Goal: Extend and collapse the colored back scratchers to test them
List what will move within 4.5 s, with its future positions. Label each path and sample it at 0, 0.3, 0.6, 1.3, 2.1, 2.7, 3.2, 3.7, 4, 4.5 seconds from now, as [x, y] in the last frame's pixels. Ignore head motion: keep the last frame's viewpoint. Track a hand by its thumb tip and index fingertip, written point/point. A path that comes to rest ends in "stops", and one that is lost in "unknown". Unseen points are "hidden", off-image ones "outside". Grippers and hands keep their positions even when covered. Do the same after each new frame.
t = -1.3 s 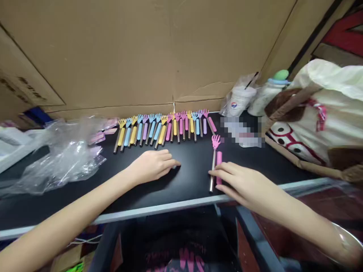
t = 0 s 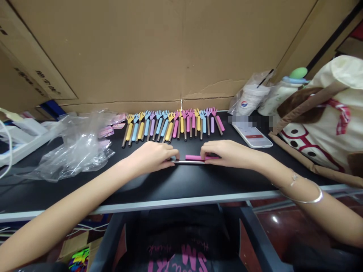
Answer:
pink claw back scratcher with metal shaft: [177, 162] [182, 161] [183, 160] [165, 147] [165, 139] [167, 142] [167, 142] [169, 145] stops
pink handle grip: [199, 158] [200, 153] [198, 150] [209, 132] [208, 139] [209, 142] stops
left hand: [172, 162]/[174, 158] [182, 163]/[180, 157] [184, 161]/[182, 157] [172, 147]/[173, 146] [168, 140]/[169, 138] [168, 143]/[170, 141] [170, 144]/[172, 141] [172, 146]/[174, 143] stops
right hand: [206, 160]/[206, 161] [202, 154]/[201, 152] [200, 152]/[192, 147] [208, 136]/[202, 132] [205, 142]/[202, 140] [204, 144]/[201, 142] [204, 145]/[201, 143] [205, 144]/[201, 142] [204, 144]/[202, 141] [203, 145]/[199, 143]

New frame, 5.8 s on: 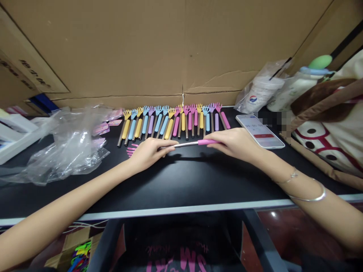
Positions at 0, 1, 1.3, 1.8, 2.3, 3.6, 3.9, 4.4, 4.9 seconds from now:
left hand: [175, 147]/[177, 146] [174, 148]/[176, 143] [174, 149]/[177, 146] [173, 148]/[176, 142] [173, 147]/[178, 141] [166, 144]/[165, 142] [165, 142]/[166, 138] [167, 144]/[167, 140] [171, 148]/[171, 144]
right hand: [207, 145]/[205, 142] [204, 149]/[198, 148] [205, 147]/[203, 144] [204, 147]/[203, 143] [202, 149]/[200, 148] [210, 143]/[209, 140] [208, 144]/[205, 144] [206, 148]/[206, 152] [208, 145]/[209, 144]

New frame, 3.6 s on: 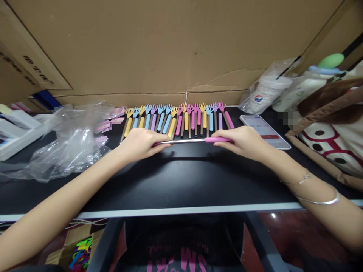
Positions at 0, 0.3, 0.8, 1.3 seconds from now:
right hand: [215, 143]/[213, 140] [212, 144]/[209, 144] [210, 148]/[210, 152] [212, 146]/[213, 144]

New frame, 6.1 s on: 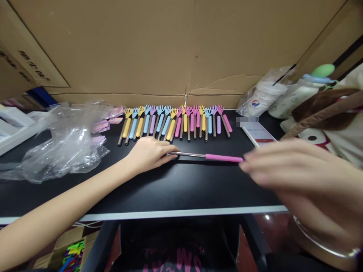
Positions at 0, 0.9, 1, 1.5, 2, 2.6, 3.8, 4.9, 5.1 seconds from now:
pink claw back scratcher with metal shaft: [178, 153] [177, 149] [177, 150] [177, 148] [177, 148] [178, 143] [178, 148] [181, 149] [179, 146]
pink handle grip: [224, 158] [221, 147] [221, 147] [221, 148] [218, 152] [222, 144] [221, 152] [222, 147] [222, 146]
left hand: [176, 154]/[175, 151] [175, 151]/[174, 149] [175, 152]/[175, 151] [174, 150]/[174, 147] [174, 149]/[175, 144] [168, 144]/[165, 143] [172, 148]/[170, 146] [176, 152]/[176, 151] [172, 147]/[172, 146]

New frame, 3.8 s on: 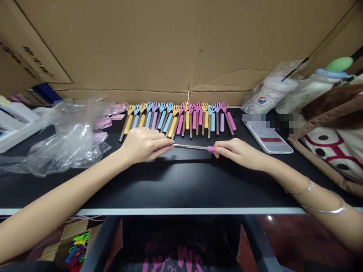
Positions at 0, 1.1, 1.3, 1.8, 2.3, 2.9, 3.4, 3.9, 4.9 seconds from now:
pink claw back scratcher with metal shaft: [179, 146] [182, 147] [181, 143] [179, 142] [178, 143] [180, 141] [182, 139] [182, 139] [179, 142]
pink handle grip: [224, 150] [225, 146] [225, 144] [223, 141] [221, 144] [222, 145] [222, 144] [223, 143] [218, 145]
left hand: [173, 145]/[171, 143] [178, 150]/[177, 148] [173, 144]/[174, 143] [168, 141]/[168, 142] [169, 144]/[172, 146] [170, 141]/[172, 140] [172, 139]/[174, 138] [172, 139]/[173, 138] [172, 142]/[172, 142]
right hand: [213, 149]/[218, 158] [214, 149]/[215, 148] [214, 148]/[213, 146] [219, 142]/[221, 142] [216, 143]/[218, 143] [218, 142]/[221, 145] [218, 140]/[224, 145] [219, 140]/[222, 143] [215, 141]/[217, 147]

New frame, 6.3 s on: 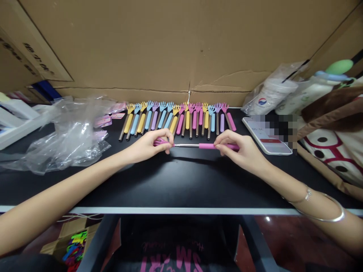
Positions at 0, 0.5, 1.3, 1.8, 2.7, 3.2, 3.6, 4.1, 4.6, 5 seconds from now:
right hand: [215, 146]/[217, 146] [215, 146]/[216, 146] [212, 143]/[212, 149] [209, 150]/[210, 151] [210, 149]/[210, 155] [209, 150]/[209, 153] [216, 145]/[214, 144] [214, 146]/[214, 149] [213, 144]/[217, 150] [219, 145]/[218, 145]

